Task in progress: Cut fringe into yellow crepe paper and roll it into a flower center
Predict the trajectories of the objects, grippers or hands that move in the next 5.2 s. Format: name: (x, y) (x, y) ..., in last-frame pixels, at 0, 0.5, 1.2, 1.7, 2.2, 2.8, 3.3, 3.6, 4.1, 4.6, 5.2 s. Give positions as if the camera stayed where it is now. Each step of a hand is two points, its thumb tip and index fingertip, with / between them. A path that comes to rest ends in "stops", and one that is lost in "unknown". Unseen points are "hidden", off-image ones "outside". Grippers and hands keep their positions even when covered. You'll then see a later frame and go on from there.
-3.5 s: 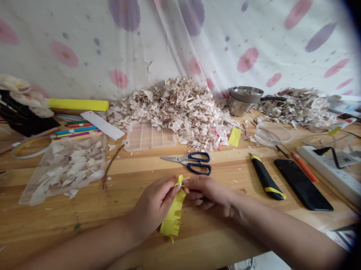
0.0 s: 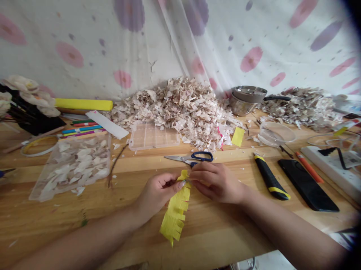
fringed yellow crepe paper strip: (176, 209) (176, 209) (173, 204) (174, 202) (175, 204) (174, 205) (171, 202) (170, 202) (172, 202) (172, 202) (177, 207)
left hand: (185, 184)/(188, 179) (186, 184)/(187, 182) (182, 177)/(184, 179) (182, 176)/(182, 178) (182, 181)/(183, 181) (186, 184)/(189, 186) (183, 177)/(184, 181) (182, 177)/(185, 179) (184, 177)/(186, 177) (183, 177)/(184, 182) (186, 184)/(187, 188)
right hand: (195, 182)/(188, 179) (194, 180)/(189, 180) (192, 183)/(186, 181) (193, 182)/(185, 183) (194, 186)/(190, 185) (193, 188)/(192, 187) (192, 187)/(189, 185) (191, 184)/(187, 181) (191, 185)/(184, 180) (192, 182)/(186, 181) (189, 187)/(182, 180)

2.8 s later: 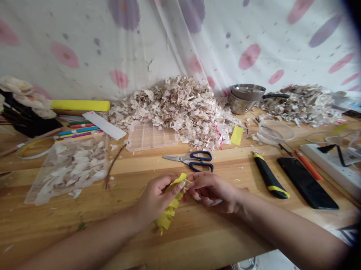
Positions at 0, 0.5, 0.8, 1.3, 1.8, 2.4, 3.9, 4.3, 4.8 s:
left hand: (184, 184)/(187, 187) (180, 177)/(182, 181) (180, 178)/(183, 179) (181, 177)/(184, 177) (181, 178)/(182, 183) (184, 185)/(184, 188) (184, 178)/(184, 181) (183, 178)/(181, 182) (186, 183)/(184, 187)
right hand: (191, 189)/(190, 188) (189, 188)/(187, 186) (189, 184)/(184, 182) (189, 185)/(182, 181) (190, 182)/(184, 181) (187, 188)/(179, 181) (185, 182)/(180, 177) (184, 178)/(180, 174) (183, 184)/(177, 177)

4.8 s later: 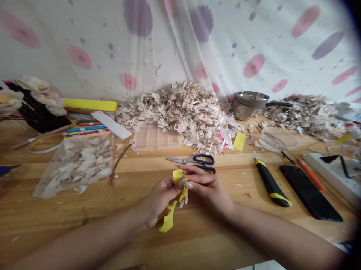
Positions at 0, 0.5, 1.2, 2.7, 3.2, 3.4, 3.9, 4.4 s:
fringed yellow crepe paper strip: (174, 204) (184, 203) (173, 206) (179, 209) (185, 210) stops
left hand: (190, 185)/(187, 189) (185, 175)/(190, 184) (188, 182)/(190, 197) (190, 191)/(189, 195) (192, 197)/(192, 198) (195, 199)/(192, 201) (194, 197)/(195, 199) (194, 202)/(191, 201)
right hand: (187, 186)/(182, 179) (189, 174)/(187, 174) (188, 191)/(184, 183) (191, 188)/(188, 191) (192, 192)/(195, 196) (193, 191)/(195, 196) (196, 191)/(187, 186) (194, 197)/(191, 199)

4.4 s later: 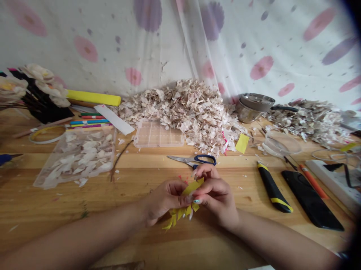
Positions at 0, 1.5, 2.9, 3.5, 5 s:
fringed yellow crepe paper strip: (184, 210) (191, 208) (193, 210) (184, 205) (178, 205)
left hand: (196, 202)/(193, 201) (198, 193)/(200, 198) (195, 197)/(199, 197) (189, 184)/(193, 184) (188, 180)/(192, 184)
right hand: (197, 197)/(193, 199) (197, 187)/(195, 194) (194, 187)/(189, 192) (194, 181)/(186, 183) (196, 171)/(197, 186)

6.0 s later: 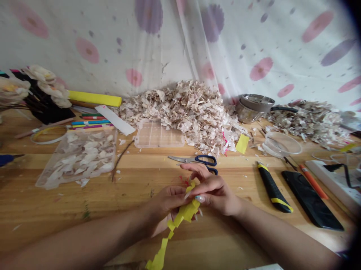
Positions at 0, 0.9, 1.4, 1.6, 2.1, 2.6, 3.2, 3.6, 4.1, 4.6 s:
fringed yellow crepe paper strip: (182, 215) (204, 207) (209, 218) (204, 222) (193, 220) (200, 219) (192, 211) (190, 207) (186, 210) (186, 212)
left hand: (195, 194)/(199, 202) (196, 196)/(195, 205) (198, 201)/(197, 211) (201, 209)/(197, 213) (193, 200)/(193, 207) (194, 195)/(193, 207) (188, 191)/(183, 205) (187, 184)/(184, 195) (185, 182)/(184, 192) (185, 184)/(185, 192)
right hand: (199, 202)/(187, 199) (195, 188)/(191, 188) (197, 195)/(198, 193) (197, 200)/(198, 196) (196, 191)/(190, 194) (192, 182)/(193, 193) (191, 178)/(194, 191) (199, 172)/(199, 182) (201, 184)/(188, 179) (200, 186)/(188, 183)

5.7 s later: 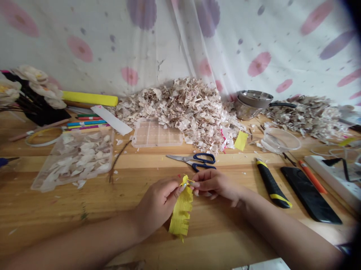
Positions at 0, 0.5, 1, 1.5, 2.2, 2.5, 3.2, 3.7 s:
fringed yellow crepe paper strip: (182, 209) (190, 204) (175, 205) (174, 199) (175, 208) (173, 211) (193, 220) (191, 217)
left hand: (183, 187)/(186, 195) (183, 187)/(183, 191) (185, 183)/(188, 180) (184, 178)/(183, 175) (191, 190)/(190, 187) (193, 195)/(189, 192) (193, 199)/(194, 201) (194, 199)/(193, 206)
right hand: (192, 186)/(193, 189) (191, 182)/(192, 186) (188, 187)/(190, 192) (194, 184)/(188, 183) (197, 194)/(190, 187) (196, 200)/(184, 194) (194, 190)/(182, 190) (191, 193)/(184, 187)

